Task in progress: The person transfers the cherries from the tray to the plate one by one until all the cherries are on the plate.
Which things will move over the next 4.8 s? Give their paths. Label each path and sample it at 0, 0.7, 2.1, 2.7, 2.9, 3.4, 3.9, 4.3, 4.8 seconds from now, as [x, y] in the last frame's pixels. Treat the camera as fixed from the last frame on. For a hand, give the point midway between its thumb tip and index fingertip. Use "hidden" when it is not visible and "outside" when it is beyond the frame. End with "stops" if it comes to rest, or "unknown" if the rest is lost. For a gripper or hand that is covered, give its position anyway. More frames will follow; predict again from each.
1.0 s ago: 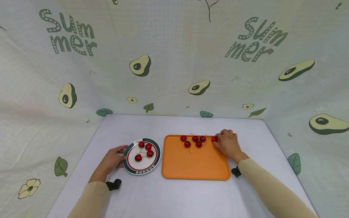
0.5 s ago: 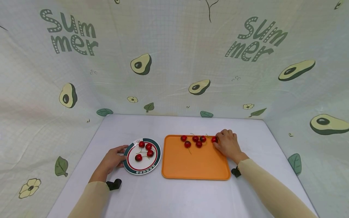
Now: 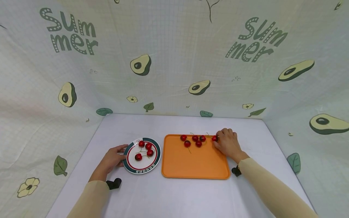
red cherry: [215, 138] [203, 136] [153, 157] [150, 159] stops
right hand: [218, 141] [205, 138] [153, 159] [150, 161] [150, 161] [150, 160] [167, 149] [197, 137] [208, 138]

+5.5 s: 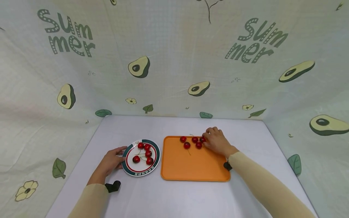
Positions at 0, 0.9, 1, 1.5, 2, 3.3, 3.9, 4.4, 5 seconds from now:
red cherry: [202, 139] [203, 135] [201, 135] [192, 136] [177, 139] [153, 154] stops
right hand: [205, 141] [206, 137] [204, 137] [194, 138] [180, 141] [154, 155] [155, 153] [171, 147] [195, 144]

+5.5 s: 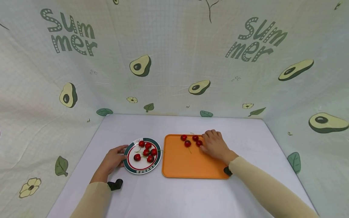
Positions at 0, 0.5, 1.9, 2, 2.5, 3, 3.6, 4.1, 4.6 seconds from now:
red cherry: [199, 144] [199, 143] [196, 142] [194, 142] [181, 143] [165, 149] [144, 162] stops
right hand: [203, 143] [202, 144] [198, 143] [197, 143] [183, 144] [167, 150] [145, 163] stops

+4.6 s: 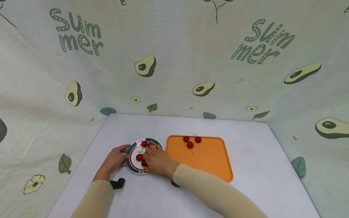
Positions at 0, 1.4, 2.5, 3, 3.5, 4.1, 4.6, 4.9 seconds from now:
red cherry: [198, 139] [198, 139] [198, 139] [198, 139] [200, 139] [199, 137] [189, 137] [179, 139]
right hand: [145, 164] [197, 139] [201, 141] [202, 141] [203, 140] [202, 139] [192, 138] [181, 140]

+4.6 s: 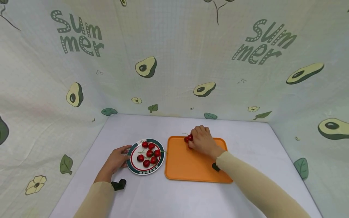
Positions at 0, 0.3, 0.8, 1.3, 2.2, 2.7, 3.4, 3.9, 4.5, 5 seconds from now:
red cherry: [190, 137] [180, 139] [165, 142] [158, 144] [156, 146] stops
right hand: [193, 139] [182, 140] [167, 143] [160, 145] [158, 147] [157, 148] [161, 148] [182, 142] [193, 144] [195, 147]

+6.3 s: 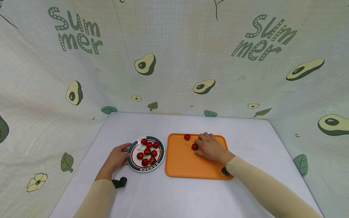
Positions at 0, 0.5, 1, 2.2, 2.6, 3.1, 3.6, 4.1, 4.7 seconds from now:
red cherry: [195, 147] [195, 146] [191, 143] [160, 152] stops
right hand: [197, 150] [197, 148] [193, 145] [162, 154] [161, 153] [160, 153] [160, 154] [160, 154] [178, 140]

